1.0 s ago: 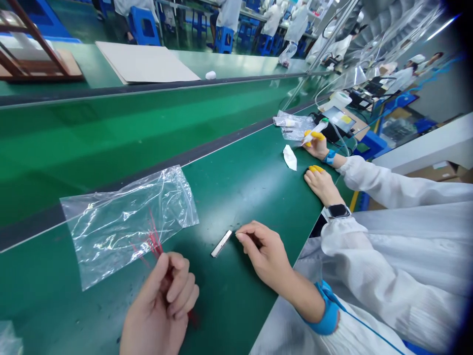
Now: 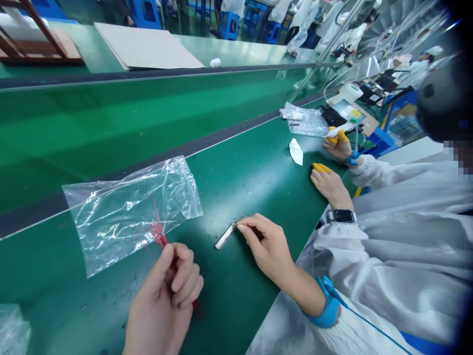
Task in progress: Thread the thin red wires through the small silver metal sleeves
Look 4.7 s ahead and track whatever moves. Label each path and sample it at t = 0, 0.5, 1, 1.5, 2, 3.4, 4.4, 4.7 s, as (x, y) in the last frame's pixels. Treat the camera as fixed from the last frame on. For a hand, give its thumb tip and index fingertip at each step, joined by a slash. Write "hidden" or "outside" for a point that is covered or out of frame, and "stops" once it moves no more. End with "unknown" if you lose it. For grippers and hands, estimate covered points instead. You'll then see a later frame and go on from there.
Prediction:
bundle of thin red wires: (169, 255) (170, 255) (170, 255) (169, 256) (170, 269) (227, 306) (218, 288) (209, 271)
single thin red wire: hidden hidden hidden hidden hidden (261, 283) (284, 263) (290, 250)
left hand: (174, 243)/(184, 259) (176, 243)/(185, 260) (176, 242)/(185, 259) (177, 242)/(184, 261) (170, 243)/(183, 258) (259, 316)/(263, 344) (242, 295)/(231, 323) (221, 273)/(228, 294)
right hand: (240, 225)/(234, 231) (240, 225)/(234, 232) (241, 226)/(235, 233) (242, 229)/(240, 224) (211, 324)/(214, 314) (254, 301)/(240, 291) (242, 296)/(238, 299) (246, 264)/(246, 273)

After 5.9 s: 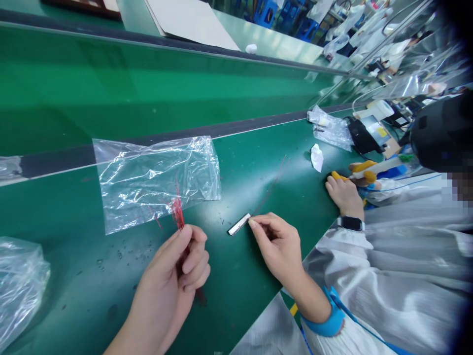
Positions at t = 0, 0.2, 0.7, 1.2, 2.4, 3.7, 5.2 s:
bundle of thin red wires: (184, 242) (184, 241) (184, 240) (185, 239) (188, 222) (242, 271) (184, 224)
single thin red wire: hidden hidden hidden hidden (225, 277) (288, 243) hidden
left hand: (190, 225)/(202, 243) (190, 224)/(202, 242) (192, 224)/(202, 242) (196, 225)/(205, 241) (190, 202)/(202, 215) (270, 289)/(262, 310) (191, 205)/(196, 226)
right hand: (252, 221)/(248, 226) (252, 221)/(247, 225) (249, 226)/(253, 223) (248, 221)/(250, 222) (237, 282)/(240, 295) (269, 289)/(260, 274) (256, 221)/(252, 226)

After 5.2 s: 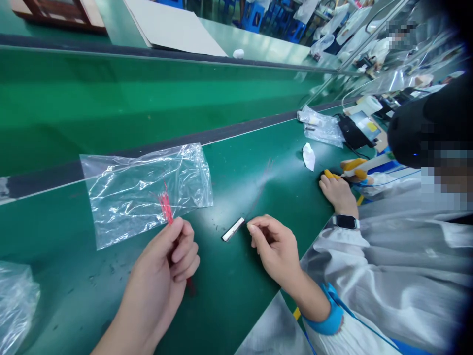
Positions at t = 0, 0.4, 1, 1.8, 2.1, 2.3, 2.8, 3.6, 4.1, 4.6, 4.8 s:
bundle of thin red wires: (174, 235) (173, 234) (174, 235) (173, 234) (174, 235) (174, 235) (173, 235) (139, 246) (219, 281) (230, 301) (235, 310)
single thin red wire: hidden hidden hidden hidden hidden hidden hidden (207, 280) (244, 265) (295, 244) (311, 247)
left hand: (182, 215)/(187, 236) (182, 216)/(187, 236) (182, 215)/(188, 235) (183, 214)/(187, 235) (182, 215)/(187, 236) (184, 215)/(188, 235) (182, 216)/(187, 237) (139, 215)/(139, 234) (255, 285)/(247, 295) (270, 318)/(263, 339) (282, 342)/(266, 351)
right hand: (250, 225)/(246, 230) (251, 225)/(247, 232) (251, 226)/(247, 233) (250, 225)/(246, 233) (251, 226)/(247, 234) (250, 226)/(245, 233) (247, 227)/(247, 224) (234, 309)/(239, 320) (245, 300)/(238, 302) (269, 318)/(248, 293) (272, 327)/(257, 316)

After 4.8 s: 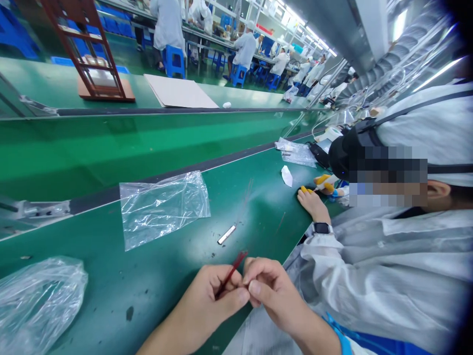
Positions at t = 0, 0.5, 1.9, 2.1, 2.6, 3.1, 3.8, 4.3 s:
bundle of thin red wires: (227, 278) (228, 274) (187, 238) (188, 238) (187, 238) (183, 249) (131, 245) (105, 248)
single thin red wire: (275, 233) hidden (246, 207) (246, 207) hidden hidden hidden hidden
single thin red wire: hidden hidden hidden hidden hidden hidden (219, 269) (249, 219)
left hand: (256, 289)/(249, 306) (252, 281)/(236, 299) (198, 231)/(196, 250) (199, 230)/(196, 250) (191, 230)/(196, 242) (188, 232)/(195, 243) (132, 222)/(137, 231) (110, 221)/(113, 229)
right hand: (251, 285)/(243, 285) (248, 283)/(244, 287) (240, 231)/(237, 237) (239, 232)/(236, 238) (242, 248)/(241, 244) (210, 293)/(209, 299) (255, 283)/(255, 296) (276, 273)/(275, 290)

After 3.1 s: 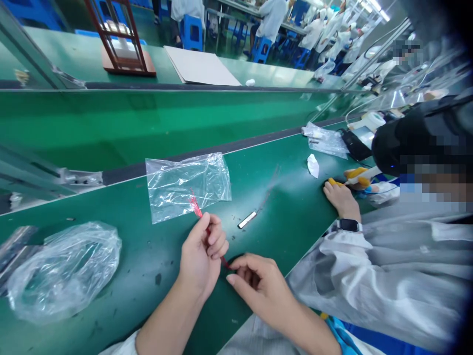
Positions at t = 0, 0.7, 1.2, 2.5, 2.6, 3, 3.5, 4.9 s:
bundle of thin red wires: (207, 228) (158, 219) (136, 218) (140, 220) (136, 218) (176, 218) (167, 214) (202, 231)
single thin red wire: hidden (238, 251) (274, 206) (218, 243) (224, 242) (202, 242) hidden (244, 187)
left hand: (212, 212)/(218, 223) (159, 197)/(165, 205) (138, 194)/(142, 201) (157, 200)/(168, 208) (154, 200)/(163, 210) (167, 205)/(200, 209) (177, 206)/(194, 213) (222, 228)/(222, 244)
right hand: (230, 272)/(229, 277) (276, 269)/(274, 281) (304, 264)/(300, 279) (260, 243)/(254, 251) (276, 240)/(270, 248) (214, 242)/(214, 254) (228, 237)/(224, 234) (229, 216)/(235, 225)

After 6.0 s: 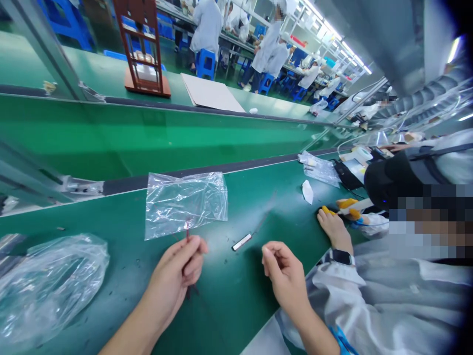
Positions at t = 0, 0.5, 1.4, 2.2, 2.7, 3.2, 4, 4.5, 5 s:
bundle of thin red wires: (188, 247) (182, 238) (182, 240) (177, 242) (169, 249) (154, 246) (212, 257) (202, 248) (157, 237)
single thin red wire: hidden hidden hidden hidden hidden (211, 307) (228, 270) (220, 277) hidden
left hand: (201, 233)/(207, 253) (187, 233)/(194, 245) (188, 231)/(197, 244) (181, 230)/(191, 239) (171, 225)/(182, 237) (152, 219)/(163, 233) (231, 259)/(227, 283) (221, 247)/(219, 264) (176, 226)/(175, 241)
right hand: (263, 248)/(260, 255) (253, 241)/(252, 250) (251, 241)/(249, 248) (259, 256)/(260, 256) (230, 324)/(223, 319) (241, 327)/(249, 343) (225, 293)/(229, 305) (216, 302)/(214, 315) (267, 343)/(262, 347)

